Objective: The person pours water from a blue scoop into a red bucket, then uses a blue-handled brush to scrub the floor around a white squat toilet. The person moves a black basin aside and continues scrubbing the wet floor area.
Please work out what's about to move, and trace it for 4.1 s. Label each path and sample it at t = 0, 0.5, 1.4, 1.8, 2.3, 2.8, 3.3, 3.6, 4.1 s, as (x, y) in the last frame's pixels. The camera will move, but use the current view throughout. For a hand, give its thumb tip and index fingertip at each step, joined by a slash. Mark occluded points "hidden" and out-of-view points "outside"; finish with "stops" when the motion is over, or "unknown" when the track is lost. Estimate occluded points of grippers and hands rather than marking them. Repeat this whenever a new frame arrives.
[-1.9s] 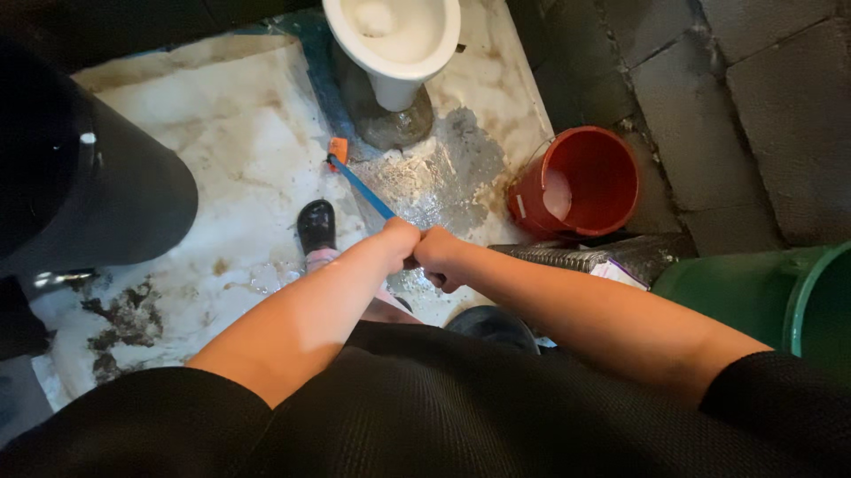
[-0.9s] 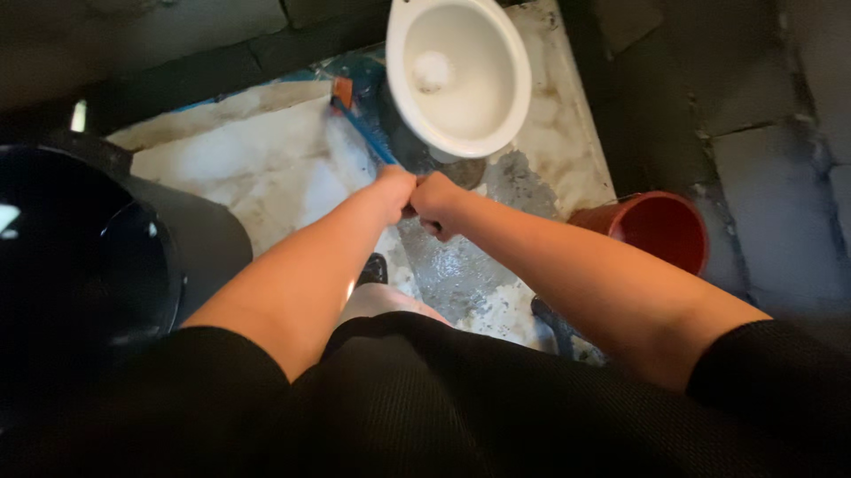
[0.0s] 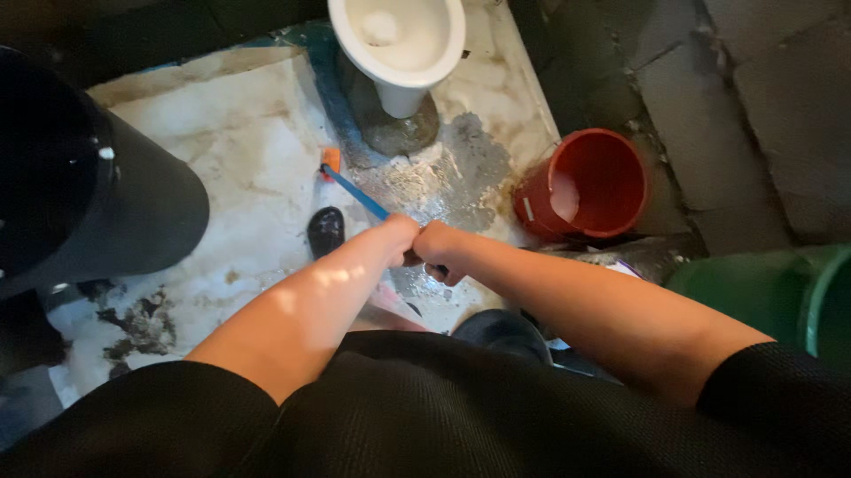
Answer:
blue-handled orange scrub brush: (362, 198) (336, 188) (230, 62) (333, 154) (363, 220) (265, 150) (185, 87) (237, 118) (347, 242)
left hand: (423, 228)/(433, 233) (393, 216)/(406, 218) (298, 101)/(303, 101) (403, 185)/(413, 188) (427, 233)/(438, 234) (341, 173)/(346, 173) (266, 120)/(277, 119) (316, 149)/(322, 147) (421, 253)/(438, 254)
right hand: (417, 250)/(414, 258) (392, 243)/(380, 241) (284, 109)/(285, 111) (386, 202)/(389, 203) (432, 266)/(426, 272) (335, 188)/(324, 196) (242, 122)/(241, 129) (296, 158)/(297, 159) (413, 293)/(411, 293)

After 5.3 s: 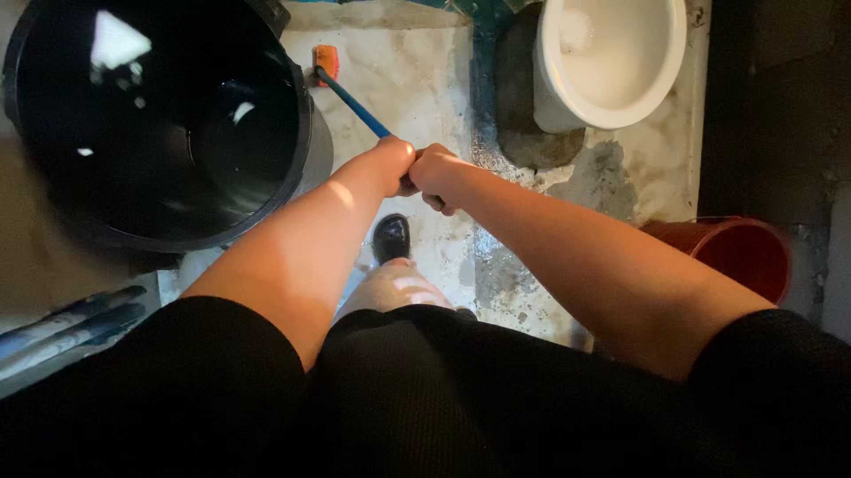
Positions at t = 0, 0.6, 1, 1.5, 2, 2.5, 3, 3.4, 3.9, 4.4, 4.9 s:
blue-handled orange scrub brush: (359, 109) (454, 243) (462, 303) (403, 224) (345, 119) (423, 201) (505, 324) (502, 270) (484, 116) (493, 137) (481, 336)
left hand: (418, 153)/(423, 155) (509, 281)/(516, 285) (507, 313)/(518, 321) (452, 246)/(459, 250) (402, 155)/(416, 158) (475, 235)/(485, 241) (535, 343)/(549, 362) (537, 315)/(542, 312) (512, 175)/(513, 167) (510, 194)/(511, 194) (489, 380)/(492, 381)
right hand: (417, 178)/(412, 182) (520, 343)/(516, 338) (520, 395)/(515, 398) (459, 306)/(448, 302) (406, 188)/(393, 184) (484, 283)/(468, 280) (564, 433)/(547, 426) (545, 364)/(529, 353) (517, 196)/(508, 196) (514, 225)/(503, 223) (472, 445)/(471, 438)

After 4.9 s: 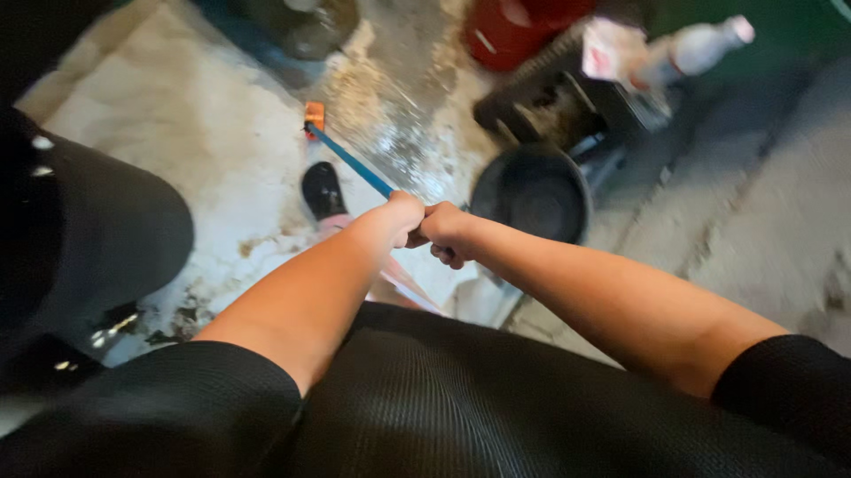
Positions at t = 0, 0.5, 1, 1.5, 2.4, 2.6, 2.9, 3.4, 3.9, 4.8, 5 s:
blue-handled orange scrub brush: (356, 166) (379, 210) (281, 121) (222, 68) (335, 326) (334, 348) (325, 319) (292, 172) (277, 180) (331, 403) (326, 381)
left hand: (420, 207)/(426, 208) (434, 246)/(439, 244) (349, 163)/(357, 164) (297, 124)/(308, 123) (387, 352)/(401, 362) (385, 374)/(395, 378) (368, 359)/(373, 354) (346, 225)/(355, 231) (334, 235)/(345, 240) (378, 447)/(382, 462) (361, 398)/(370, 422)
right hand: (411, 239)/(409, 237) (450, 286)/(431, 281) (339, 180)/(326, 182) (269, 132)/(263, 132) (365, 443)/(361, 430) (357, 465)/(355, 453) (351, 429)/(343, 417) (315, 257)/(310, 253) (303, 269)/(301, 269) outside outside

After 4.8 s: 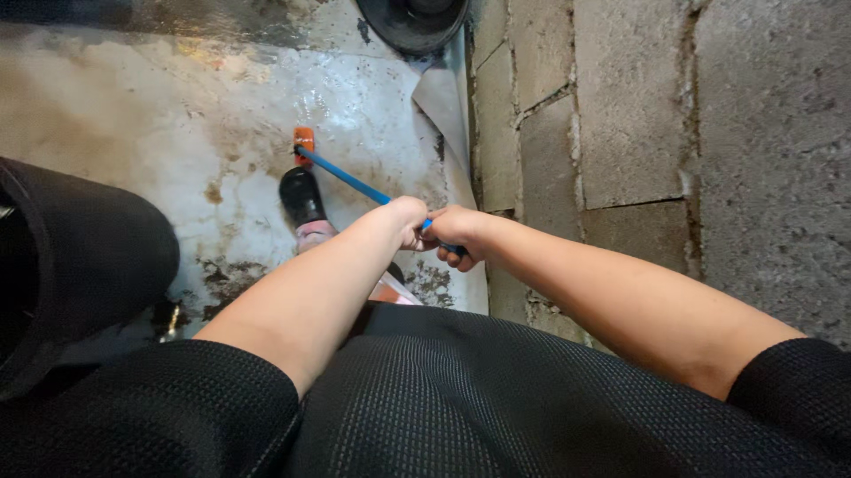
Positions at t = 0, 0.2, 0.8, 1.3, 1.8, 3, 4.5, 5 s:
blue-handled orange scrub brush: (352, 181) (332, 161) (213, 6) (257, 32) (376, 146) outside (376, 162) outside
left hand: (429, 216)/(441, 222) (384, 185)/(407, 199) (291, 64)/(304, 71) (336, 102)/(348, 108) (438, 207)/(448, 214) (330, 50)/(344, 76) (410, 210)/(417, 221) (369, 53)/(392, 84)
right hand: (423, 235)/(423, 238) (395, 212)/(382, 206) (281, 53)/(276, 50) (327, 87)/(321, 90) (434, 211)/(432, 211) (342, 55)/(335, 50) (406, 238)/(398, 234) (367, 56)/(365, 53)

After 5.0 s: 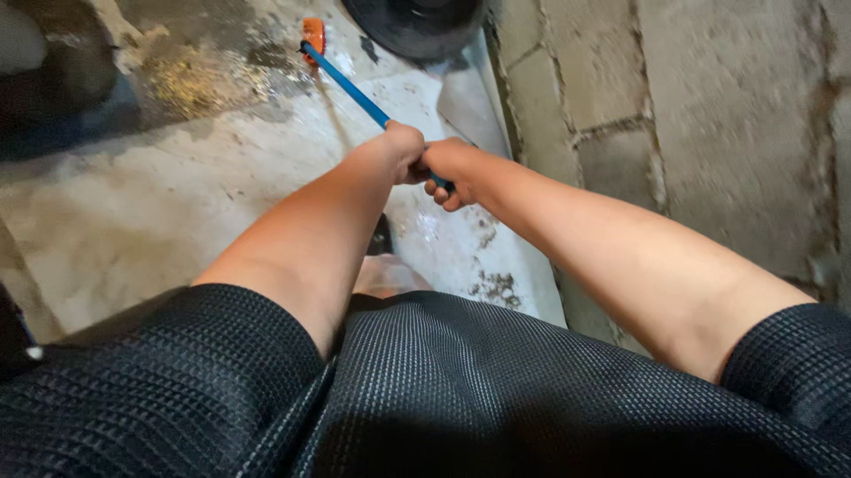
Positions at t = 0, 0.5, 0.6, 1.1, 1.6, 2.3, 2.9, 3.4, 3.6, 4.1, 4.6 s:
blue-handled orange scrub brush: (354, 92) (303, 31) (305, 33) (325, 79) outside outside outside outside outside outside outside
shallow black basin: (416, 21) (416, 21) (416, 21) (416, 21) (416, 21) (416, 21) outside outside outside outside outside
left hand: (402, 122)/(432, 146) (359, 76)/(367, 90) (363, 80)/(373, 95) (382, 120)/(396, 127) (403, 19)/(421, 18) outside outside outside outside outside outside
right hand: (419, 168)/(416, 166) (365, 106)/(363, 106) (367, 111)/(365, 111) (368, 133)/(367, 129) outside outside outside outside outside outside outside

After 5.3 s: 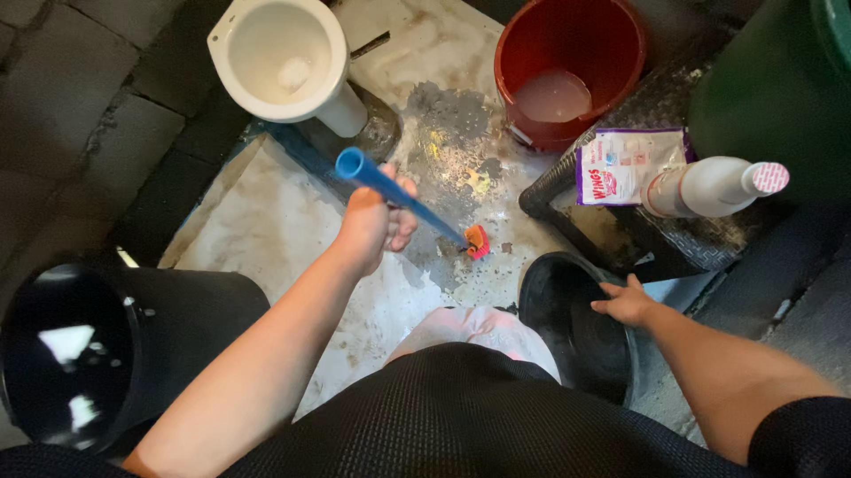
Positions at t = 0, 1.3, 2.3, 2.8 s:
blue-handled orange scrub brush: (411, 204) (408, 225) (331, 307) (261, 379)
shallow black basin: (580, 325) (553, 304) (464, 275) (324, 324)
left hand: (385, 165)/(410, 196) (387, 194)/(407, 214) (327, 284)/(327, 294) (247, 359)/(246, 364)
right hand: (591, 303)/(602, 283) (562, 304)/(561, 296) (458, 260)/(450, 216) (295, 382)/(266, 354)

